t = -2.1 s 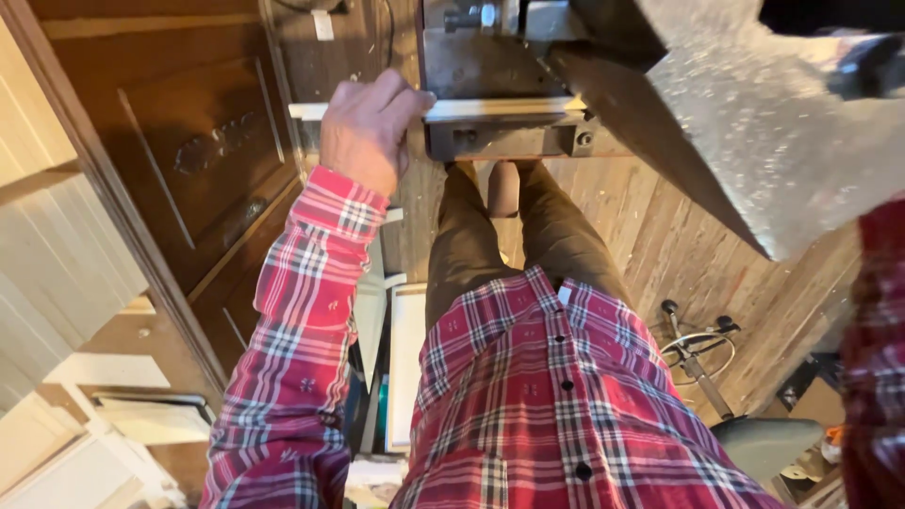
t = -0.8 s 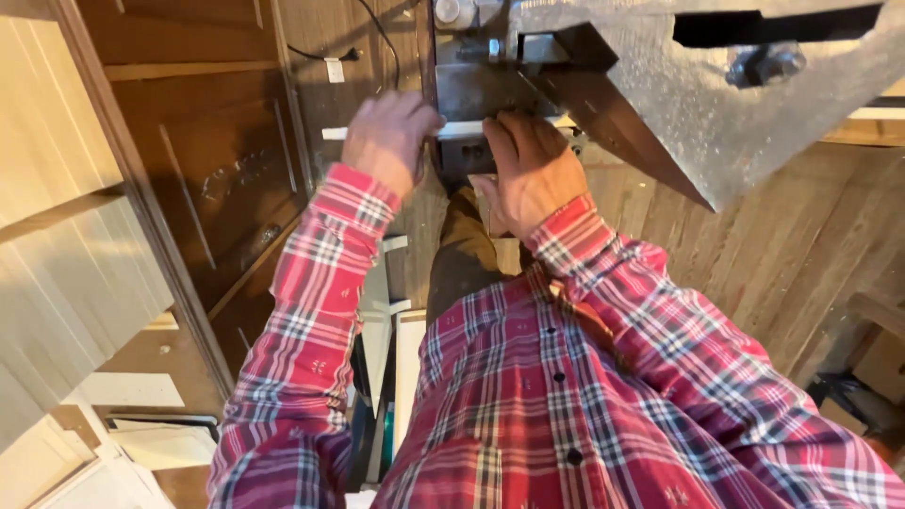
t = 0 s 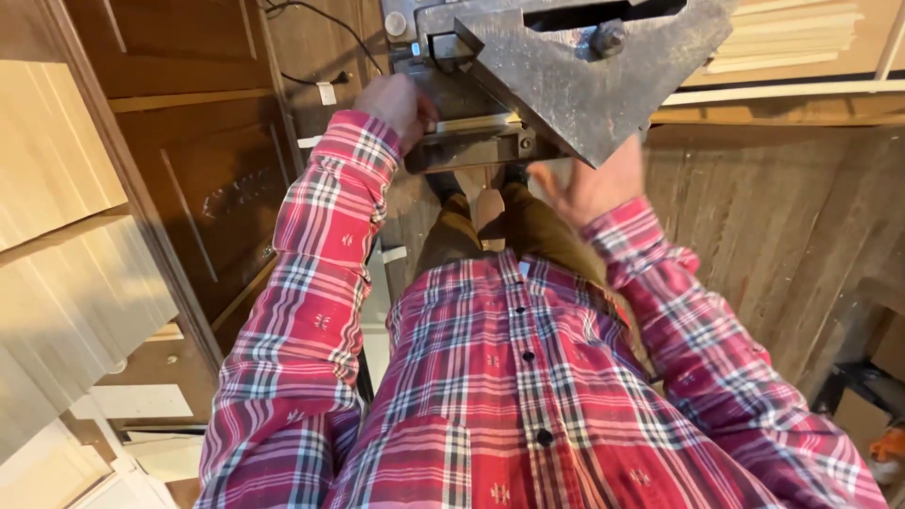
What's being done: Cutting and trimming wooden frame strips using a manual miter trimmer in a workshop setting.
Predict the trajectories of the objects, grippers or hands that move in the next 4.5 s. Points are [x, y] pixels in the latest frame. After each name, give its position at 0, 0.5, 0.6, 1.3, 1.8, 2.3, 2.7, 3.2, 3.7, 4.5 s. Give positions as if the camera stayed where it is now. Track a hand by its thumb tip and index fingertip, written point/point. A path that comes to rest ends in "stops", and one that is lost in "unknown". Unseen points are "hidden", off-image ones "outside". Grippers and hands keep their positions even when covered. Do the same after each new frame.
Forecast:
left hand: [409, 125]/[432, 121] [419, 125]/[434, 121] [418, 125]/[434, 120] [426, 127]/[436, 122] [423, 135]/[439, 129] [425, 135]/[435, 136] [455, 153]/[443, 136] [451, 141]/[451, 130] [453, 141]/[448, 131] [431, 145]/[450, 131]
right hand: [522, 169]/[546, 113] [577, 128]/[589, 87] [580, 125]/[592, 89] [600, 125]/[608, 110] [574, 142]/[580, 117] [544, 157]/[546, 126] [523, 172]/[530, 123] [492, 173]/[498, 101] [498, 161]/[495, 108] [504, 164]/[501, 103]

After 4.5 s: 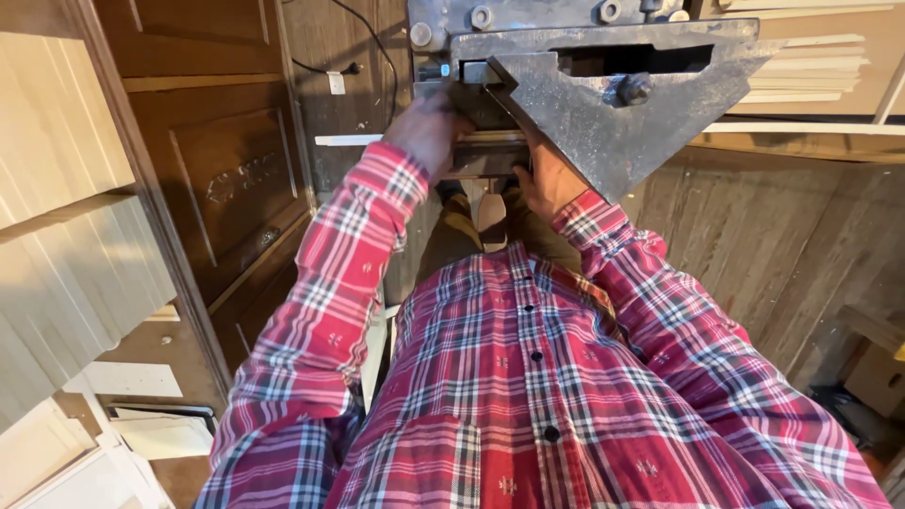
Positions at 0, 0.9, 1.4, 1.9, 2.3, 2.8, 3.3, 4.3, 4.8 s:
left hand: [445, 146]/[465, 134] [441, 136]/[467, 127] [462, 149]/[470, 132] [448, 143]/[460, 129] [425, 148]/[467, 133] [440, 134]/[468, 128] stops
right hand: [516, 171]/[519, 111] [517, 165]/[529, 124] [517, 160]/[529, 126] [514, 162]/[531, 129] [522, 166]/[528, 126] [525, 163]/[529, 120] [524, 163]/[529, 118] [549, 180]/[577, 144] [578, 163]/[588, 143]

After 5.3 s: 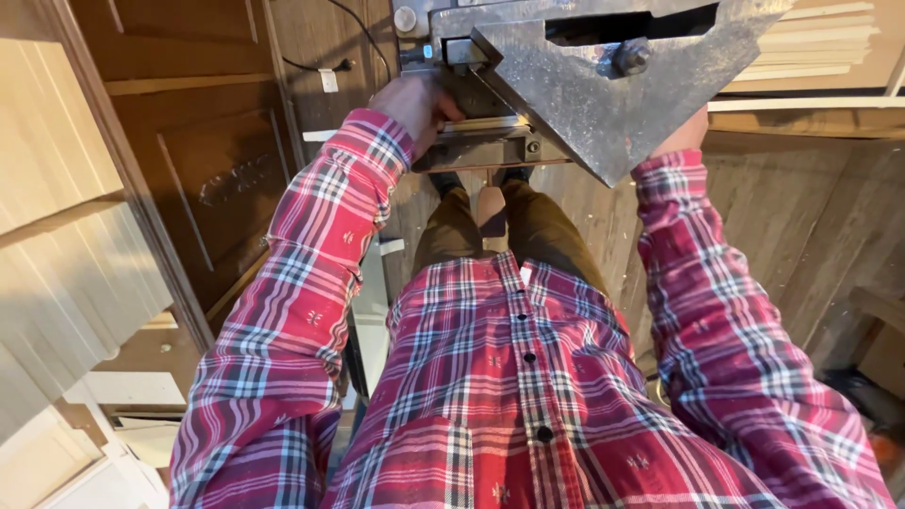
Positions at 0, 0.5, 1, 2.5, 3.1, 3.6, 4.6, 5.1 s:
short pale wooden strip: [416, 129] [399, 137] [370, 153] [387, 139] [387, 142] [384, 140] [386, 133] [380, 131]
triangular steel trimmer blade head: [619, 88] [602, 114] [526, 155] [520, 51] [515, 29] [498, 25] [506, 45] outside
left hand: [432, 122]/[456, 118] [421, 134]/[447, 126] [400, 148]/[409, 134] [405, 133]/[422, 129] [405, 132]/[418, 133] [407, 136]/[418, 131] [398, 151]/[397, 149] [414, 122]/[428, 119]
right hand: [643, 91]/[648, 90] [643, 101]/[646, 102] [637, 112]/[639, 114] [614, 88]/[615, 88] [605, 88]/[607, 84] [591, 95]/[601, 92] [590, 112]/[610, 119] [587, 88]/[592, 87]

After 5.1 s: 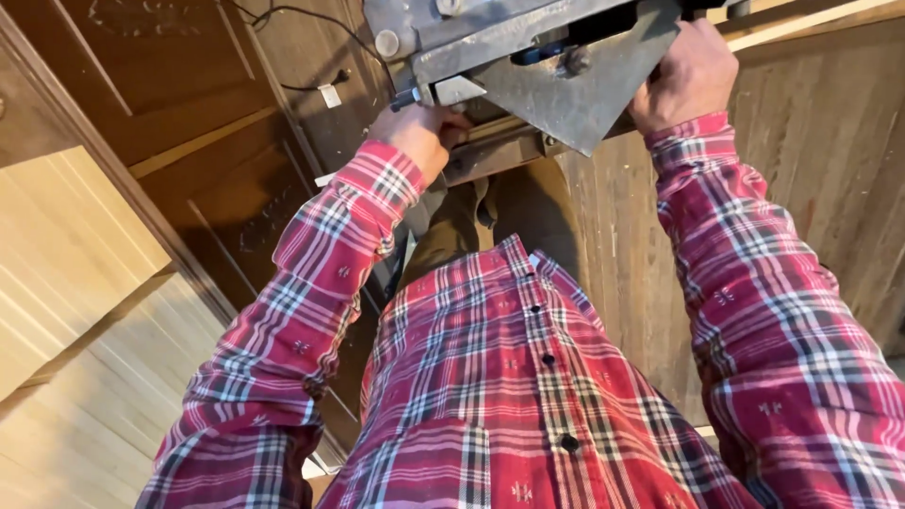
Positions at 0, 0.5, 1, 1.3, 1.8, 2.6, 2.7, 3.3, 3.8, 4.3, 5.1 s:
short pale wooden strip: [421, 148] [427, 147] [424, 150] [423, 147] [422, 150] [424, 152] [428, 151] [445, 152] [423, 156] [430, 148] [613, 175]
triangular steel trimmer blade head: [580, 86] [604, 86] [604, 90] [603, 88] [602, 90] [595, 92] [583, 93] [581, 97] [576, 94] [606, 87] [575, 118]
left hand: [453, 132]/[466, 126] [461, 132]/[471, 123] [463, 134]/[471, 125] [462, 133]/[472, 127] [461, 134]/[471, 126] [462, 131]/[474, 127] [461, 135]/[475, 131] [465, 137]/[465, 134] [430, 150]/[437, 144] [440, 149]/[430, 139] [616, 166]/[626, 128]
right hand: [637, 59]/[642, 58] [650, 57]/[658, 46] [658, 56]/[662, 42] [657, 56]/[662, 43] [659, 57]/[664, 43] [651, 55]/[659, 49] [643, 59]/[655, 48] [650, 61]/[667, 59] [648, 61]/[664, 66] [642, 60]/[657, 42] [629, 70]/[653, 69]

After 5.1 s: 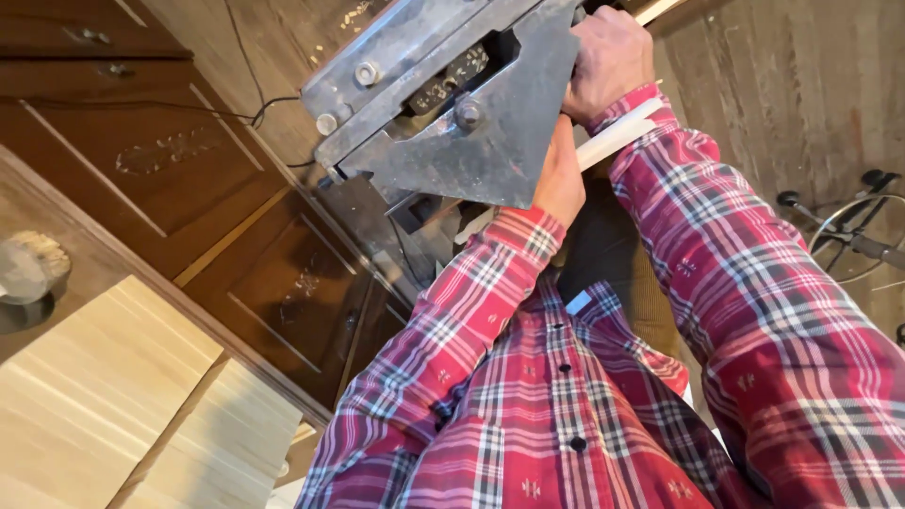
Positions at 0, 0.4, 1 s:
long pale wooden strip: [656, 10] [656, 10] outside
triangular steel trimmer blade head: [481, 139] [481, 142] [331, 178]
right hand: [540, 69]/[563, 60] [548, 64]/[576, 59] outside

